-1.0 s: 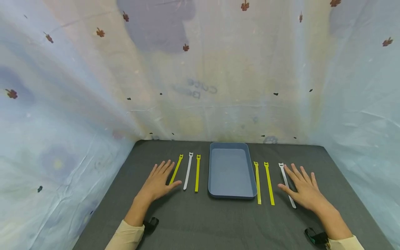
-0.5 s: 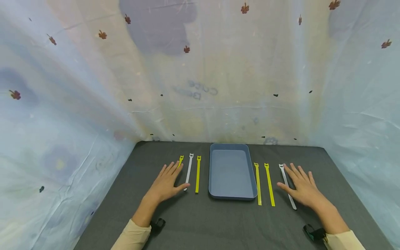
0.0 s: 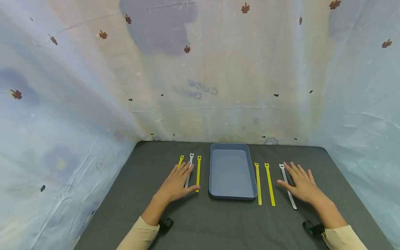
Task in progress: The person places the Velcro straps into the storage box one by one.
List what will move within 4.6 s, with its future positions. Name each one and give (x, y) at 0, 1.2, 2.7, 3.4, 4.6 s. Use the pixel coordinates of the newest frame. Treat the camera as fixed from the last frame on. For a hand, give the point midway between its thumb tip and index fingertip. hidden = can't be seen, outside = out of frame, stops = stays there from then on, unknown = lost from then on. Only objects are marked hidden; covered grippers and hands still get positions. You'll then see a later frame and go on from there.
white Velcro strap: (288, 187) (288, 187) (289, 185) (274, 171) (225, 167)
right hand: (280, 173) (283, 174) (284, 175) (269, 158) (224, 156)

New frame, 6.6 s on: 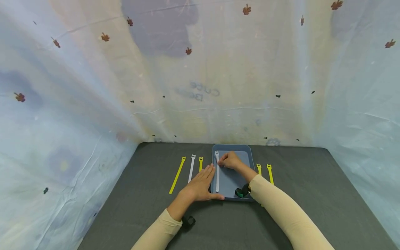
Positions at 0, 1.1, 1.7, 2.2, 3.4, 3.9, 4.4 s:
yellow Velcro strap: (272, 180) (272, 180) (272, 180) (272, 180) (272, 180) (272, 180) (281, 189)
right hand: (217, 164) (221, 162) (236, 161) (257, 166) (270, 175) stops

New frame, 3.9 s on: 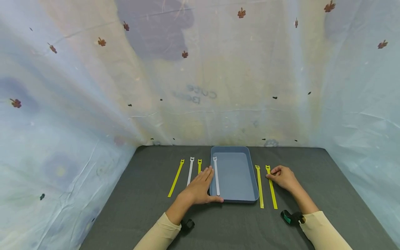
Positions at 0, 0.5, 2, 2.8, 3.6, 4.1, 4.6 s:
yellow Velcro strap: (272, 187) (273, 188) (281, 187) (278, 181) (261, 175) (249, 171) (237, 171)
right hand: (268, 176) (268, 177) (270, 178) (269, 171) (255, 160) (246, 157) (235, 159)

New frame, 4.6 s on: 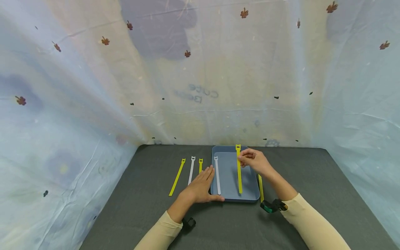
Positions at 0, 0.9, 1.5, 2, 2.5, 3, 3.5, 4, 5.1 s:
yellow Velcro strap: (239, 169) (228, 171) (226, 172) (224, 173) stops
right hand: (237, 158) (226, 159) (223, 162) (222, 163) (222, 164) (222, 164) (223, 164) (228, 159) (258, 168)

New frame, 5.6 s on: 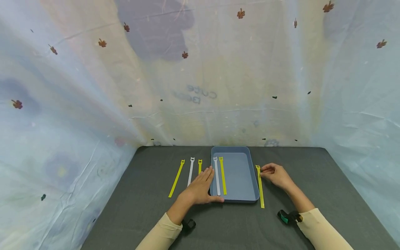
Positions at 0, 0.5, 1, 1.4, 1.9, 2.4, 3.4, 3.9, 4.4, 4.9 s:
yellow Velcro strap: (261, 187) (261, 187) (261, 187) (261, 187) (261, 186) (261, 185) (263, 178) (261, 171) (256, 166) (249, 168)
right hand: (259, 173) (258, 174) (257, 175) (257, 175) (258, 175) (259, 174) (259, 163) (257, 157) (253, 155) (247, 156)

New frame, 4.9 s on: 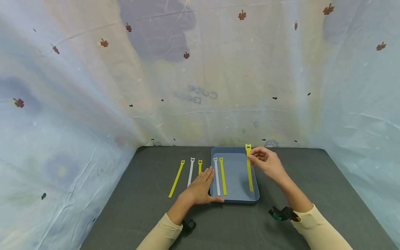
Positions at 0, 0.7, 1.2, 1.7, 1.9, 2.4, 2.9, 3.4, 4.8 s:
yellow Velcro strap: (249, 168) (234, 173) (231, 173) (229, 174) stops
right hand: (247, 157) (233, 162) (229, 161) (227, 163) (227, 164) (226, 165) (226, 165) (226, 165) (233, 163)

